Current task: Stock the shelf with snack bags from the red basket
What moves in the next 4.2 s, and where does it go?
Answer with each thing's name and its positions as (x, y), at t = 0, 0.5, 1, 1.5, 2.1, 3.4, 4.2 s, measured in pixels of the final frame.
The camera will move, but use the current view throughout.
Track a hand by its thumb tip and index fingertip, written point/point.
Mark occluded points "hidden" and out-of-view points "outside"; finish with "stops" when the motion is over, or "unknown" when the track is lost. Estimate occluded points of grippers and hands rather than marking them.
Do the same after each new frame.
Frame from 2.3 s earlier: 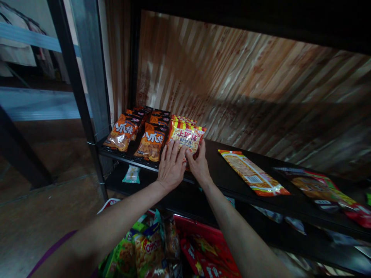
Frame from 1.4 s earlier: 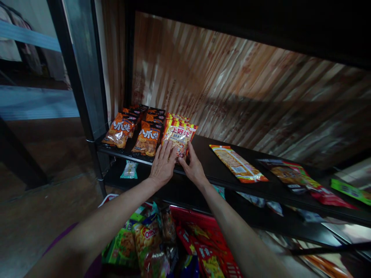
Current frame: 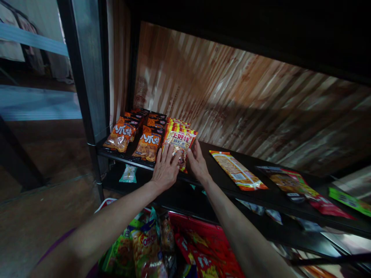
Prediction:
left hand: (177, 167)/(180, 152) (178, 167)/(180, 151) (179, 168)/(181, 152) (178, 170)/(180, 154) (172, 183)/(177, 168) (143, 172)/(142, 158) (143, 170)/(144, 157)
right hand: (188, 150)/(195, 141) (185, 151)/(192, 141) (183, 155)/(191, 144) (183, 157)/(191, 145) (184, 158)/(193, 148) (161, 135)/(158, 130) (161, 127)/(159, 130)

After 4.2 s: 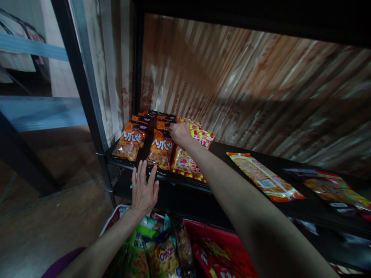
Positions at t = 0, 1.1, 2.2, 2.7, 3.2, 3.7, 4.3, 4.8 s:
orange and black snack bag: (161, 150) (162, 139) (164, 143) (163, 143) (161, 141) (162, 138) stops
left hand: (155, 181)/(156, 167) (157, 176)/(159, 162) (158, 173)/(159, 160) (157, 172)/(158, 158) (155, 172)/(154, 156) (158, 153)/(150, 137) (159, 145)/(154, 137) (159, 146)/(154, 136)
right hand: (172, 131)/(169, 134) (171, 118)/(167, 118) (173, 125)/(169, 124) (172, 122)/(169, 117) (157, 147)/(168, 135) (160, 140)/(175, 133) (162, 135)/(176, 135) (162, 137)/(175, 135)

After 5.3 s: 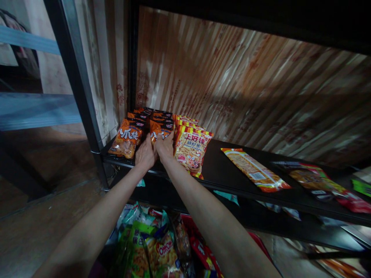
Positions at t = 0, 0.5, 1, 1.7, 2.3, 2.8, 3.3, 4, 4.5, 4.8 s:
yellow snack bag with blue ends: (164, 255) (164, 255) (164, 255) (164, 255) (164, 255) outside (164, 276) (168, 269) (163, 260) (166, 267)
left hand: (157, 145)/(149, 134) (155, 145)/(149, 135) (155, 145)/(147, 134) (155, 149)/(149, 134) (161, 178)/(166, 166) (159, 257)/(160, 237) (154, 257)/(152, 241) (155, 241)/(158, 241) (154, 232)/(153, 230) (156, 239)/(157, 238)
right hand: (161, 135)/(173, 132) (160, 134)/(172, 132) (159, 135)/(171, 133) (160, 138)/(169, 128) (162, 150)/(165, 135) (189, 268)/(180, 267) outside (201, 277)/(196, 275) outside outside/(197, 273)

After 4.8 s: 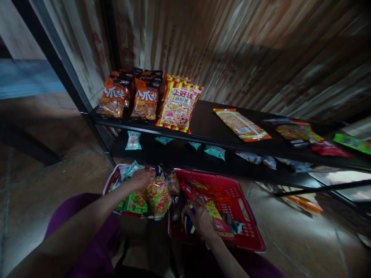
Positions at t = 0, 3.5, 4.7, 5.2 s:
left hand: (151, 179)/(152, 179) (173, 192)/(176, 191) (183, 181)/(186, 181) (188, 196)/(187, 190)

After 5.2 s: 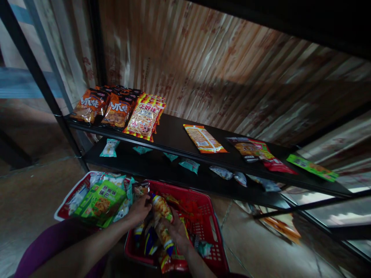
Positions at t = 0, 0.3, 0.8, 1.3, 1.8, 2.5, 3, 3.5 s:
yellow snack bag with blue ends: hidden (176, 209) (174, 195) (181, 211) (178, 215) (191, 205) (195, 224) (196, 224)
blue and yellow snack bag: (151, 239) (151, 239) (151, 239) (151, 239) (151, 239) (155, 238) (158, 230) (159, 226)
red and yellow snack bag: (183, 243) (183, 243) (183, 243) (183, 243) (183, 243) (183, 243) (183, 243) (181, 229)
left hand: (149, 206)/(151, 200) (165, 209)/(164, 207) (174, 212)/(166, 191) (167, 209)/(165, 198) (168, 217)/(164, 199) (160, 222)/(161, 210) (157, 246)/(156, 228) (158, 214)/(160, 208)

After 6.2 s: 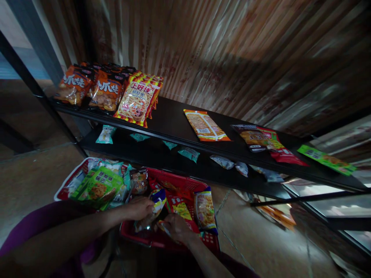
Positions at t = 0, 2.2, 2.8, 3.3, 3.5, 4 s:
blue and yellow snack bag: (152, 208) hidden (153, 220) stops
orange-edged noodle snack bag: (206, 126) (206, 126) (193, 128) (195, 118) (196, 121) (198, 122)
right hand: (165, 223)/(164, 229) (205, 161)/(208, 150) (188, 152)/(191, 136) (215, 122)/(208, 121) (214, 127)/(208, 125) (210, 141)/(208, 137)

